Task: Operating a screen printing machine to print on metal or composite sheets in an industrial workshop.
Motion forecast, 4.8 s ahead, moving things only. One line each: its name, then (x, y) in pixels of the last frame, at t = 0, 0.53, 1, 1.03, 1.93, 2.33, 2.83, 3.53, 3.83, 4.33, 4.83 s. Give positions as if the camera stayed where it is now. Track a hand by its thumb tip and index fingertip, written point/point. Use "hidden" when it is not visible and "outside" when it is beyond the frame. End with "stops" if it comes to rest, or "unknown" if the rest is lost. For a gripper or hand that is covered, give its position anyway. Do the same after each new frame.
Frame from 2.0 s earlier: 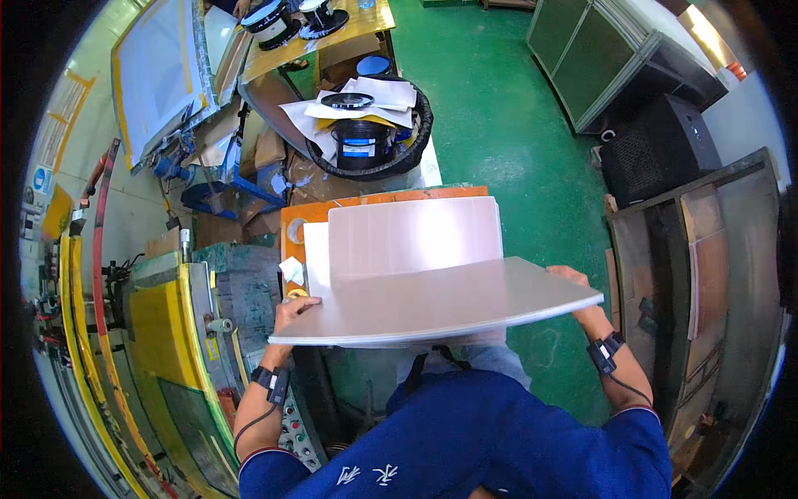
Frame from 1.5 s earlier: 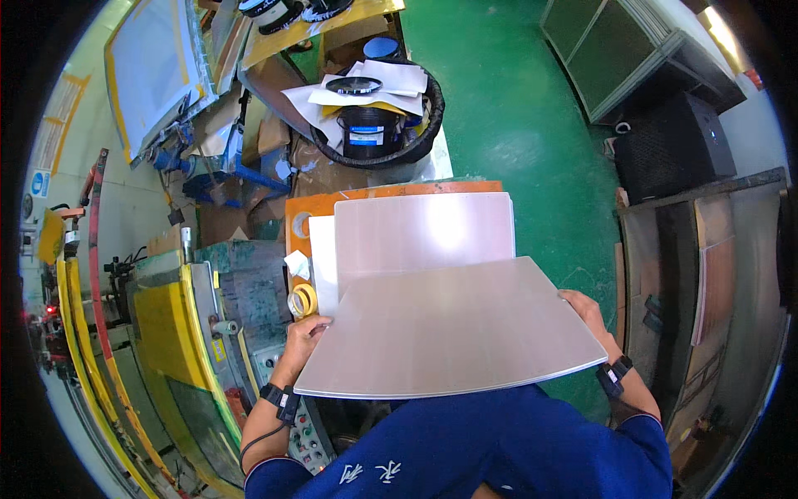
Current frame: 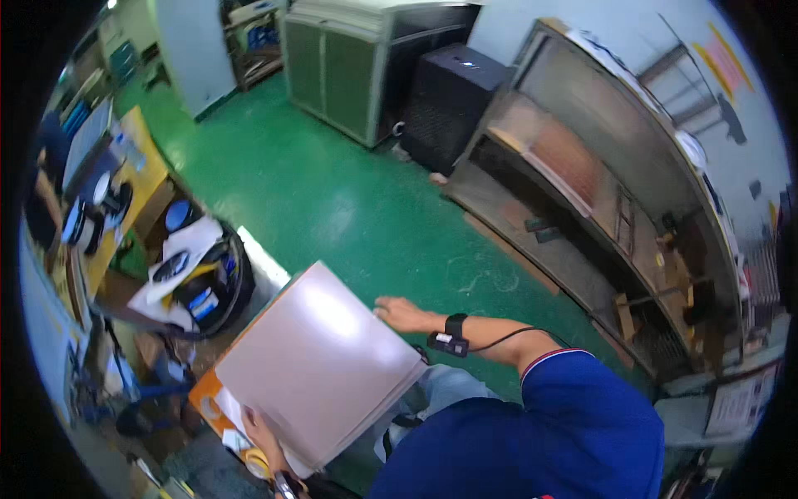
stack of copper-faced grid sheets: (561, 160) (561, 160) (561, 160) (561, 160) (561, 160) (577, 176) (576, 177) (581, 194) (581, 194) (581, 196) (581, 201)
left hand: (260, 407)/(251, 401) (382, 360)/(378, 355) (488, 275)/(485, 275) (494, 270)/(490, 270) (571, 217)/(567, 220) (580, 211)/(570, 213) (580, 212)/(570, 217) (560, 213)/(552, 220) (556, 207)/(544, 217) (565, 179)/(554, 183) (548, 199)/(543, 210)
right hand: (388, 313)/(389, 303) (509, 294)/(507, 304) (604, 262)/(593, 270) (608, 258)/(598, 266) (611, 169)/(608, 174) (604, 161)/(601, 168) (606, 164)/(606, 171) (620, 218)/(622, 230) (620, 223)/(620, 234) (616, 203)/(611, 207) (620, 197)/(616, 201)

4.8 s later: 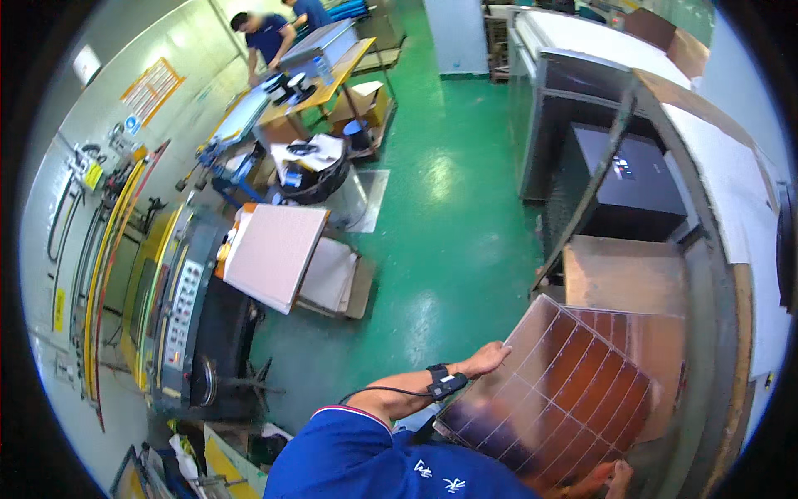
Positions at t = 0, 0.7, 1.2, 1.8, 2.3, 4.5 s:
stack of copper-faced grid sheets: (549, 399) (329, 312) (261, 234) (251, 221) (228, 243) (283, 253)
left hand: (509, 349)/(501, 356) (283, 318)/(287, 322) (217, 250)/(219, 256) (218, 229)/(217, 229) (208, 245)/(213, 239) (243, 251)/(247, 248)
right hand: (618, 460)/(614, 459) (434, 305)/(433, 308) (329, 224)/(331, 226) (299, 253)/(302, 252) (281, 269)/(286, 262) (294, 266)/(306, 269)

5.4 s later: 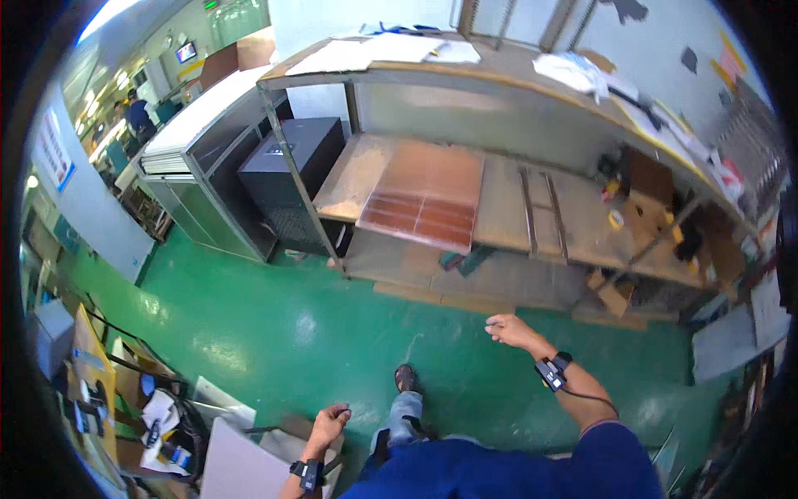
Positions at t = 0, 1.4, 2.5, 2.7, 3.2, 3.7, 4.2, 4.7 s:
stack of copper-faced grid sheets: (424, 196) (424, 201) (359, 252) (295, 340) (187, 438) (184, 457) (228, 498) outside
left hand: (347, 415)/(346, 411) (417, 233)/(411, 244) (364, 332)/(356, 333) (318, 435)/(311, 435) outside outside outside outside
right hand: (488, 330)/(488, 324) (449, 142)/(456, 151) (395, 144)/(398, 152) (330, 201)/(338, 209) (223, 322)/(224, 327) (227, 382)/(228, 380) (277, 443)/(249, 410) (266, 444)/(266, 424)

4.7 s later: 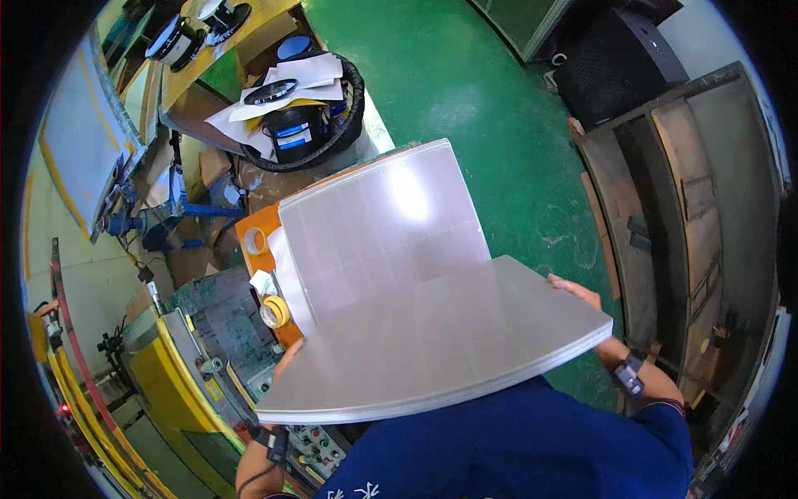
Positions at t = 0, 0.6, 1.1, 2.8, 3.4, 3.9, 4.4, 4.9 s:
stack of copper-faced grid sheets: (436, 343) (434, 343) (426, 316) (347, 312) stops
round black stool: (377, 455) (377, 455) (377, 455) (377, 455) (372, 444) (389, 440) (446, 412) hidden
left hand: (303, 353)/(302, 338) (317, 348)/(328, 360) (305, 330)/(318, 339) (426, 435)/(421, 432) (389, 423)/(382, 429) (423, 424)/(419, 409) (480, 387)/(485, 381) (393, 474)/(390, 469)
right hand: (561, 302)/(557, 277) (539, 284)/(557, 301) (539, 248)/(556, 264) (439, 331)/(427, 318) (441, 345)/(432, 328) (408, 315)/(396, 303) (361, 355)/(355, 347) (440, 345)/(437, 338)

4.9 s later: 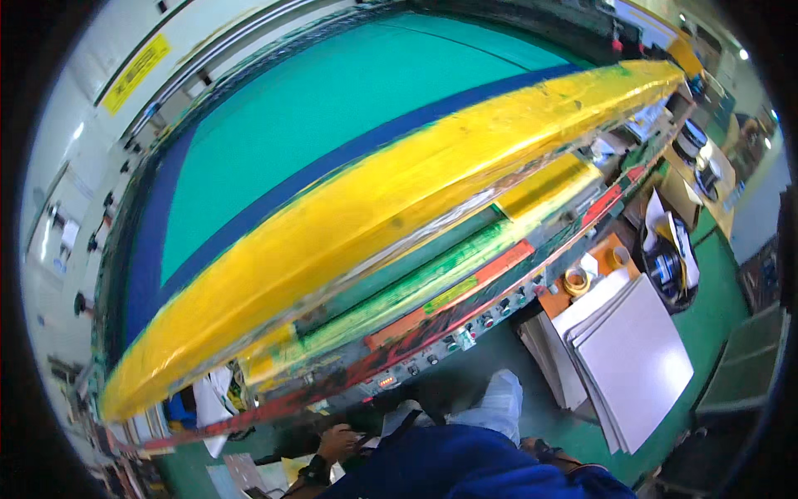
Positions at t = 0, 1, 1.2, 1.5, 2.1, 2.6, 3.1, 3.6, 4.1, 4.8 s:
left hand: (349, 440)/(352, 434) (343, 401)/(342, 395) (353, 425)/(351, 423) (308, 339)/(310, 332) (389, 424)/(389, 421) (448, 484)/(449, 480) (454, 491)/(454, 485) outside (400, 465)/(398, 451) (350, 298)/(351, 297)
right hand: (518, 447)/(520, 442) (535, 436)/(529, 436) (536, 435)/(532, 432) (587, 265)/(580, 269) (562, 386)/(558, 386) (490, 378)/(489, 380) (471, 375)/(467, 376) (552, 435)/(550, 428) (535, 373)/(531, 363) (568, 162)/(568, 153)

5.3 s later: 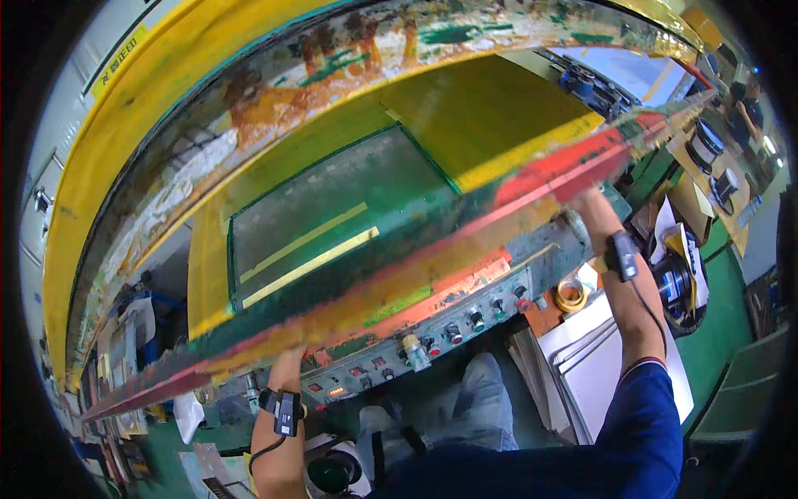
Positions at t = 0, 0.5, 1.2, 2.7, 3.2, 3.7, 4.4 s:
yellow sheet: (505, 122) (330, 143) (354, 315) (271, 327) (295, 313) (258, 340) outside
left hand: (311, 296)/(313, 294) (316, 291)/(317, 287) (225, 366)/(227, 359) (340, 381)/(328, 374) (288, 417)/(277, 385) (230, 411)/(220, 386) outside
right hand: (570, 148)/(555, 148) (494, 84)/(481, 82) (515, 323)/(497, 301) (344, 381)/(349, 374) (349, 376)/(354, 370) (358, 444)/(355, 431) (372, 420)/(366, 413)

